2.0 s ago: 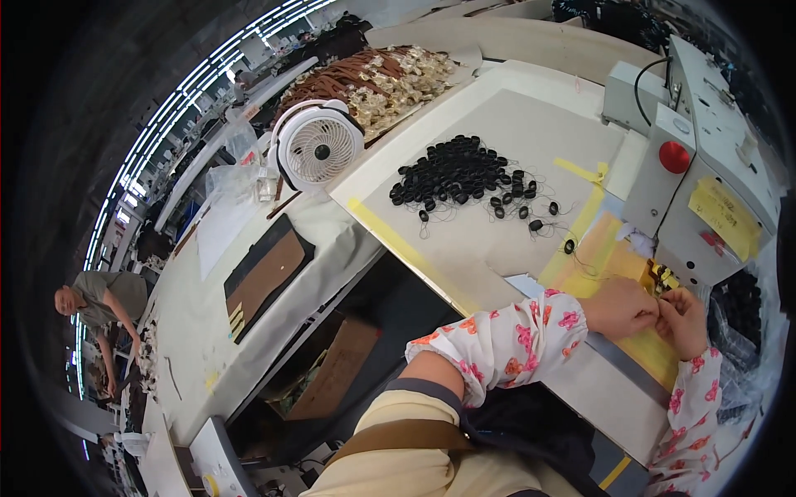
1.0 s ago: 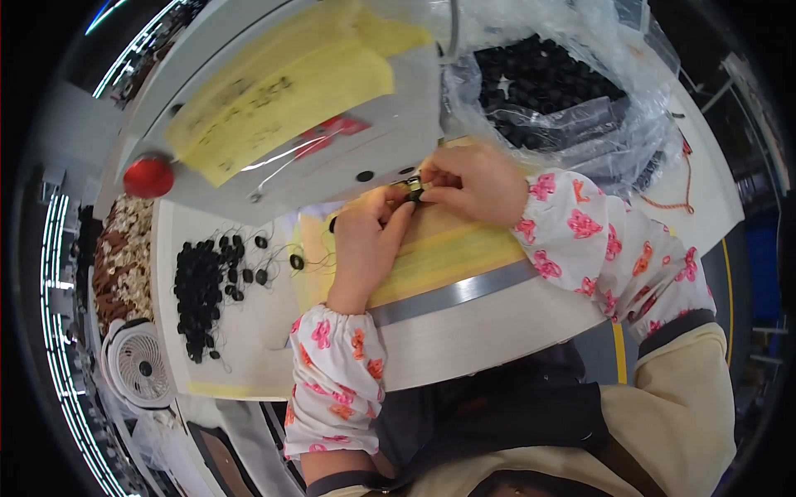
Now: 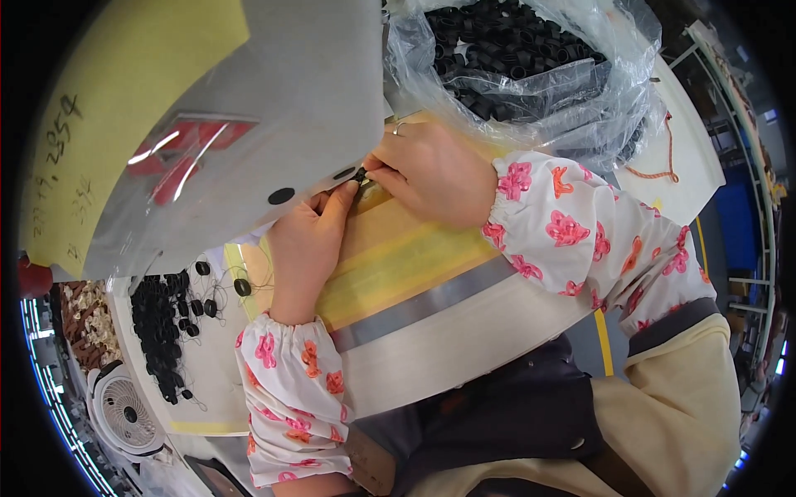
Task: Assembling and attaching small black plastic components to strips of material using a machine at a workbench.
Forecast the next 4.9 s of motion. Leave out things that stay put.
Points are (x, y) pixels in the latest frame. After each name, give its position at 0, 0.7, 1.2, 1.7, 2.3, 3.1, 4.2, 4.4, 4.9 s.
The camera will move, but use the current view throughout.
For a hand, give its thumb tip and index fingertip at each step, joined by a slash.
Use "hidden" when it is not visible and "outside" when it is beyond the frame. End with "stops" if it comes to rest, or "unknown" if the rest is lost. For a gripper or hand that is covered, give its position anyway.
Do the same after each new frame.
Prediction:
small black loop: (359, 178) (357, 173) (364, 164) (261, 259) (266, 253) stops
small black loop: hidden hidden hidden hidden hidden (371, 192) (370, 203) (371, 200) (325, 231)
left hand: (347, 188)/(338, 196) (345, 184)/(339, 193) (361, 178)/(352, 182) (251, 251)/(254, 253) (361, 186)/(341, 166) (333, 200)/(324, 198) (361, 223)/(351, 218) (356, 223)/(347, 218) (360, 227)/(351, 231)
right hand: (375, 171)/(379, 163) (372, 166)/(379, 158) (390, 157)/(403, 149) (404, 76)/(406, 73) (465, 53)/(455, 35) (376, 209)/(369, 187) (384, 213)/(366, 198) (378, 219)/(362, 201) (375, 235)/(345, 217)

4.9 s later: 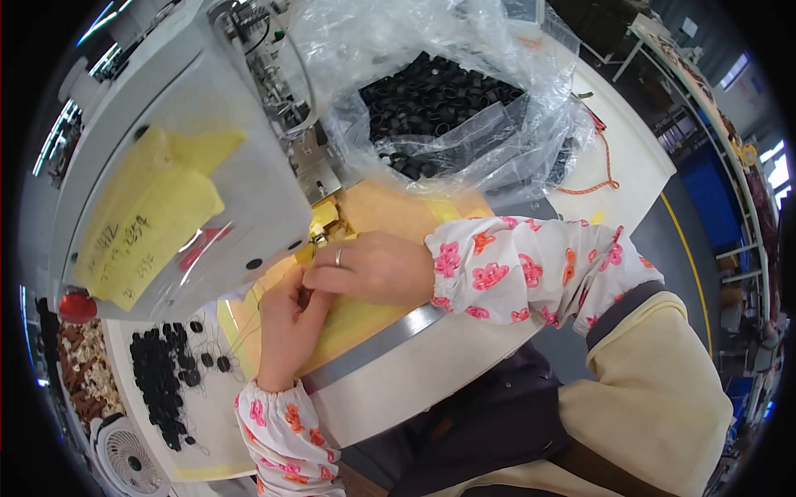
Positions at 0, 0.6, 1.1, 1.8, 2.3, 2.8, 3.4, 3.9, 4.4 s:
small black loop: (305, 287) (330, 258) (330, 239) (324, 237) (328, 234) (322, 238) (332, 241) (240, 343) (240, 343)
small black loop: hidden hidden hidden hidden hidden hidden hidden (368, 313) (328, 259)
left hand: (330, 281)/(324, 285) (326, 268)/(321, 268) (319, 250)/(314, 253) (317, 248)/(312, 252) (319, 244)/(312, 249) (319, 246)/(315, 254) (334, 269)/(336, 259) (332, 261)/(338, 253) (332, 273)/(325, 254)
right hand: (343, 287)/(315, 274) (342, 262)/(337, 250) (341, 244)/(341, 233) (338, 235)/(335, 227) (342, 229)/(345, 218) (342, 231)/(349, 220) (337, 234)/(351, 223) (372, 317)/(368, 307) (334, 260)/(340, 249)

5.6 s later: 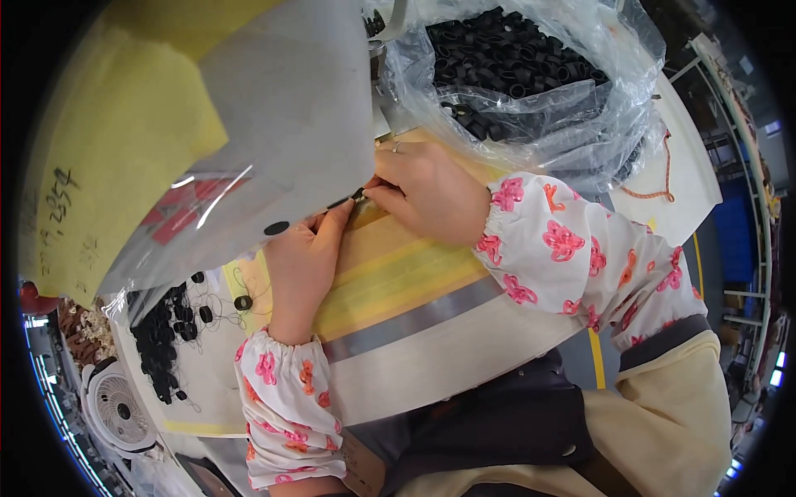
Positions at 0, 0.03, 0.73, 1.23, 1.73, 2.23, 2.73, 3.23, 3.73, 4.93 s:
small black loop: (357, 196) (356, 196) (359, 195) (355, 202) (362, 186) (335, 232) hidden hidden hidden hidden
small black loop: hidden hidden hidden hidden hidden hidden hidden (396, 162) (372, 210) (358, 193)
left hand: (343, 203)/(336, 212) (343, 202)/(336, 211) (349, 199)/(337, 217) (343, 203)/(335, 224) (344, 200)/(335, 223) (313, 247)/(303, 274) (331, 232)/(318, 205) (335, 211)/(324, 212) (353, 222)/(349, 223) (350, 206)/(338, 204)
right hand: (374, 189)/(377, 178) (373, 188)/(377, 179) (377, 187)/(371, 173) (372, 188)/(373, 176) (376, 182)/(384, 172) (375, 183)/(395, 172) (494, 60)/(493, 49) (422, 157)/(408, 147) (379, 227)/(358, 201) (378, 192)/(376, 180)

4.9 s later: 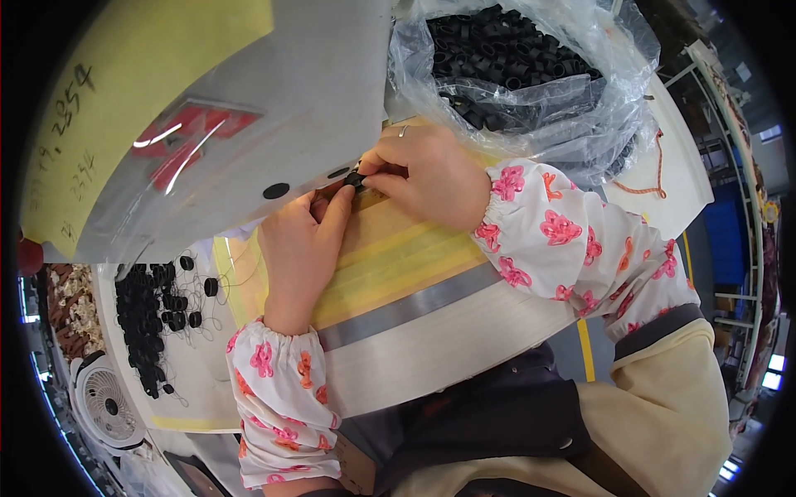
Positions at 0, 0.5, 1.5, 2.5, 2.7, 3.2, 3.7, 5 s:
small black loop: (354, 180) (349, 177) (349, 174) (284, 219) hidden hidden hidden hidden
small black loop: hidden hidden hidden (369, 277) (362, 196) (347, 179) (347, 179) (348, 170)
left hand: (346, 193)/(334, 191) (339, 185)/(323, 216) (339, 182)/(328, 188) (349, 214)/(354, 217) (346, 211)/(346, 199) (345, 191)/(333, 205) (333, 191)/(325, 200) (340, 180)/(330, 187)
right hand: (374, 179)/(373, 167) (369, 174)/(371, 165) (369, 168)/(380, 157) (375, 280)/(362, 262) (367, 205)/(379, 195) (368, 180)/(374, 171) (365, 176)/(372, 167) (370, 165)/(379, 157)

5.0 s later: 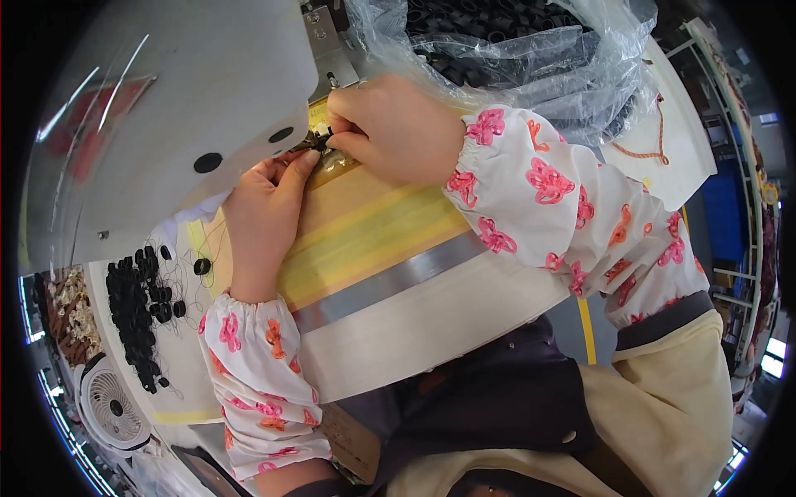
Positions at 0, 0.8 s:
small black loop: (317, 142) (228, 218)
left hand: (309, 153)/(301, 162) (207, 225)/(211, 233)
right hand: (340, 135)/(349, 125) (431, 6)/outside

